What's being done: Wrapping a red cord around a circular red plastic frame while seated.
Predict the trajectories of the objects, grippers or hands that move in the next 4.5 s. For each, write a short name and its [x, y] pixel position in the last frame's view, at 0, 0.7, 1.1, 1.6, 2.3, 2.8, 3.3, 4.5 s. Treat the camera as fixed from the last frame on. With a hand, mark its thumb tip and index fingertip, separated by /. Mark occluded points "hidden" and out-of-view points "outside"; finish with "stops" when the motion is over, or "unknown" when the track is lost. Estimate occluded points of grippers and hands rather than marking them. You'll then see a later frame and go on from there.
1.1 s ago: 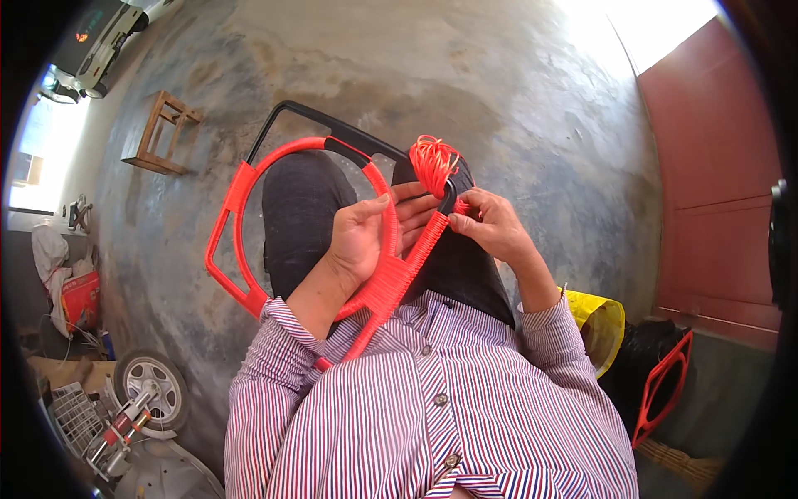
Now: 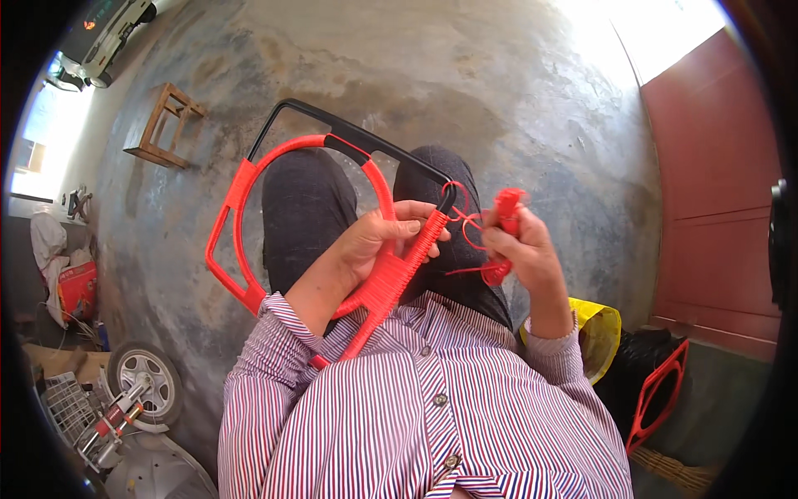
bundle of red cord: [504, 231] [560, 230] [450, 228] [475, 174] [581, 243] [499, 239] [503, 274] [433, 175]
left hand: [418, 224]/[440, 209] [412, 205]/[431, 202] [396, 195]/[422, 187] [397, 194]/[421, 191] [405, 210]/[445, 210] [398, 225]/[432, 203] [393, 223]/[425, 206] [386, 198]/[432, 196]
right hand: [486, 235]/[486, 226] [553, 228]/[544, 206] [447, 214]/[448, 164] [485, 165]/[486, 155] [601, 218]/[594, 224] [486, 240]/[484, 249] [491, 282]/[495, 290] [466, 215]/[470, 189]

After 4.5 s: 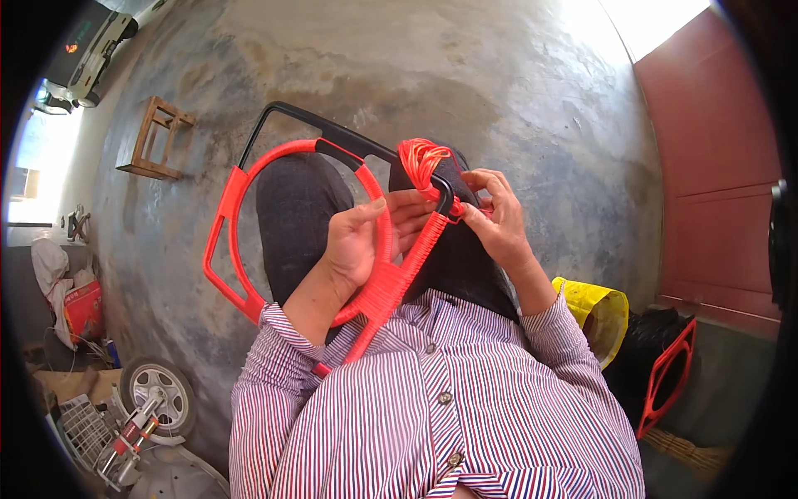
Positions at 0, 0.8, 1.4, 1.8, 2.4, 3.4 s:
bundle of red cord: [428, 170] [597, 241] [472, 209] [492, 269] [454, 268] [453, 182]
left hand: [381, 198]/[428, 191] [401, 206]/[435, 208] [412, 224]/[438, 213] [415, 228]/[436, 204] [409, 211]/[428, 199] [391, 198]/[408, 201]
right hand: [465, 208]/[468, 181] [635, 228]/[625, 220] [458, 214]/[459, 205] [482, 285]/[485, 275] [468, 270]/[461, 259] [444, 202]/[444, 187]

